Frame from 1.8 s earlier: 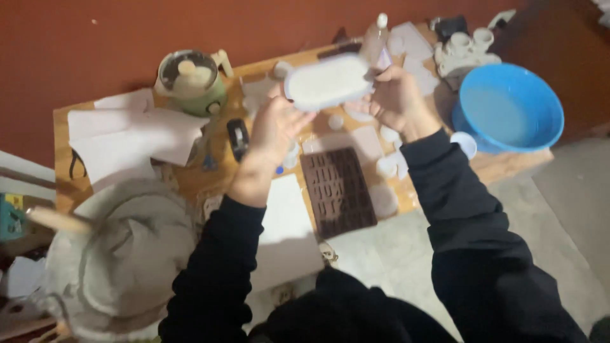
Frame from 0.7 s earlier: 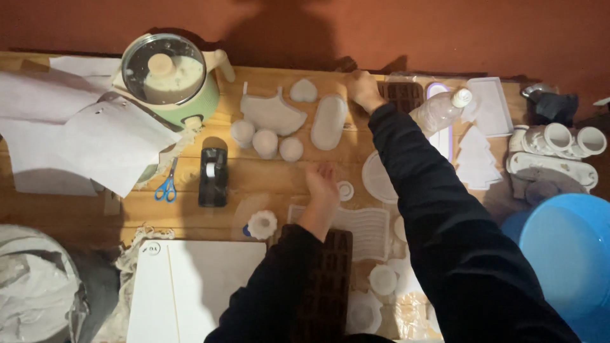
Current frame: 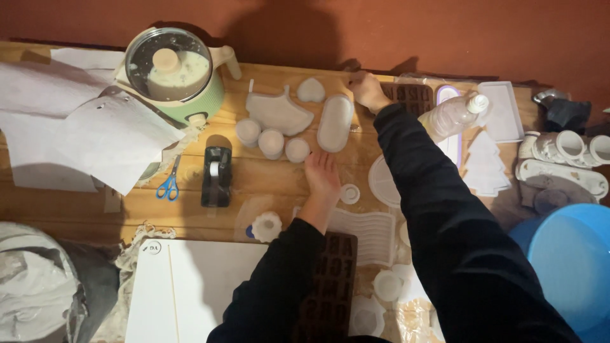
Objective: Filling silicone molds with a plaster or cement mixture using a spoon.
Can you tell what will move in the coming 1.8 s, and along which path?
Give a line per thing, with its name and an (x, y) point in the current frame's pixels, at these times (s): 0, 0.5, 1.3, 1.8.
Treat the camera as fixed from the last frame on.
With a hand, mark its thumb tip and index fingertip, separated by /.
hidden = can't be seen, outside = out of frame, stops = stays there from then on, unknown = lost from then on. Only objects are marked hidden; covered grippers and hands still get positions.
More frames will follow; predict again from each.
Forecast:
left hand: (311, 153)/(322, 146) (310, 152)/(320, 142) (307, 153)/(319, 148) (322, 170)/(328, 163)
right hand: (349, 82)/(347, 81) (344, 88)/(343, 86) (346, 91)/(347, 89) (345, 119)/(342, 120)

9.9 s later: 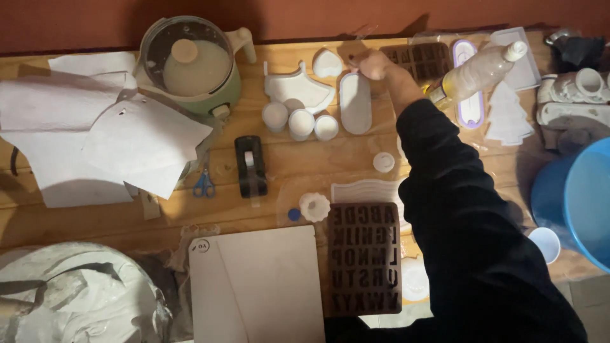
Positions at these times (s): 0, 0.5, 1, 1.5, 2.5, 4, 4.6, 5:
wavy ribbed translucent mold: (367, 193) (367, 193) (367, 193) (367, 193) (367, 193) (398, 190) (438, 199) (563, 299)
right hand: (353, 58)/(350, 56) (382, 83)/(374, 89) (396, 75)/(393, 76) (404, 315)/(394, 306) (413, 310)/(406, 301) (385, 202)/(373, 202) (426, 201)/(422, 201) (579, 285)/(565, 289)

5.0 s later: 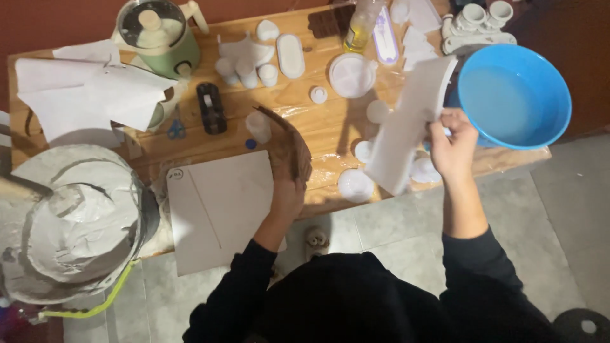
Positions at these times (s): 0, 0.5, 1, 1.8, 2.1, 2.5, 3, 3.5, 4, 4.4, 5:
large brown alphabet mold: (289, 143) (318, 135) (320, 158) (326, 171) stops
wavy ribbed translucent mold: (412, 124) (448, 177) (375, 186) (288, 188) (256, 188) (215, 189) (207, 200) (198, 203) (189, 206) (209, 179) (188, 215)
clear bottle of yellow oil: (362, 23) (362, 23) (362, 23) (381, 23) (375, 18) (441, 15) (451, 62) (435, 70) stops
small brown silicone mold: (331, 22) (331, 22) (331, 22) (331, 22) (331, 22) (331, 22) (331, 22) (331, 22) (356, 6) (335, 119) (326, 120)
left hand: (296, 177)/(293, 152) (318, 171)/(320, 149) (333, 186)/(337, 174) unknown
right hand: (434, 123)/(430, 133) (479, 174)/(470, 176) (405, 183)/(397, 182) (377, 37)/(403, 26) (367, 12)/outside (436, 8)/outside (453, 34)/(496, 6) (338, 53)/(338, 42) (365, 6)/outside (328, 151)/(325, 134) (311, 97)/(315, 85)

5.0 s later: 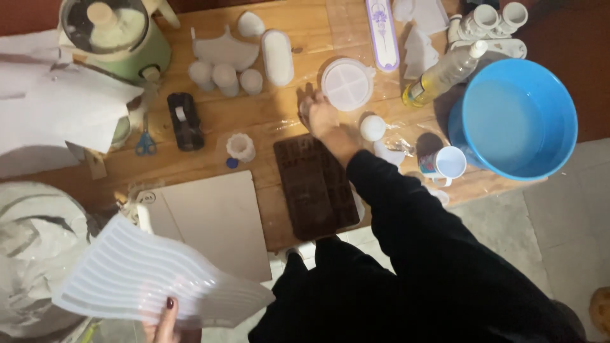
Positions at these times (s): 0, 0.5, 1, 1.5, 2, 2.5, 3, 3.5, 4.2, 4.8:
wavy ribbed translucent mold: (157, 278) (158, 272) (160, 272) (175, 255) (188, 285) (217, 261) (203, 303) (209, 284) (194, 246) (230, 307)
small round white mold: (307, 110) (342, 152) stops
round translucent coaster mold: (347, 84) (347, 84) (331, 111) (325, 173) (302, 185) stops
white square board: (210, 221) (210, 221) (210, 221) (210, 221) (210, 221) (210, 221) (210, 221) (210, 221) (152, 270) (185, 326)
thin wooden stick: hidden hidden hidden hidden hidden hidden hidden (168, 246) (168, 246) (192, 292)
left hand: (172, 302)/(151, 283) (172, 296)/(148, 278) (174, 290)/(153, 276) (185, 276)/(163, 257) (202, 300)/(184, 288) (216, 297)/(200, 278) outside/(156, 339) (176, 328)/(177, 297) outside/(124, 340) outside
right hand: (301, 116)/(306, 102) (355, 120)/(366, 116) (360, 120)/(357, 117) (351, 181)/(359, 183) (315, 79)/(329, 56) (314, 67)/(315, 56) (227, 328)/(208, 309) (207, 326)/(200, 304) (236, 279)/(240, 277) outside

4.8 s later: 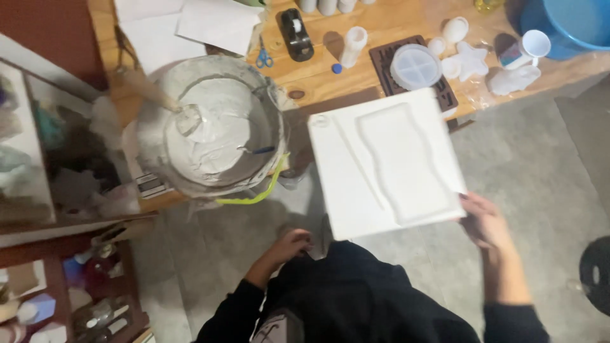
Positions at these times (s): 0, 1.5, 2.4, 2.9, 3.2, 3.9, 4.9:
wavy ribbed translucent mold: (405, 164) (87, 153) (72, 159) (88, 147) (38, 139) (130, 135) (151, 149)
white square board: (386, 163) outside outside outside outside outside outside
thin wooden stick: (359, 164) (49, 151) (48, 167) (55, 158) (15, 149) (114, 121) (136, 133)
dark-handled metal spoon: (257, 151) (257, 151) (230, 108) (249, 150) (228, 140) (201, 76) (121, 63)
gray mixing bucket with green handle: (212, 129) (212, 114) (190, 119) stops
left hand: (307, 240)/(311, 235) (59, 235)/(55, 213) (56, 238)/(62, 209) (102, 232)/(98, 212) (40, 229)/(25, 189) (98, 225)/(92, 218) (108, 235)/(105, 233)
right hand: (464, 202)/(454, 193) (256, 129)/(261, 126) (228, 117)/(229, 110) (244, 149)/(248, 141) (234, 142)/(232, 138) (212, 96)/(215, 83) (136, 93)/(118, 74)

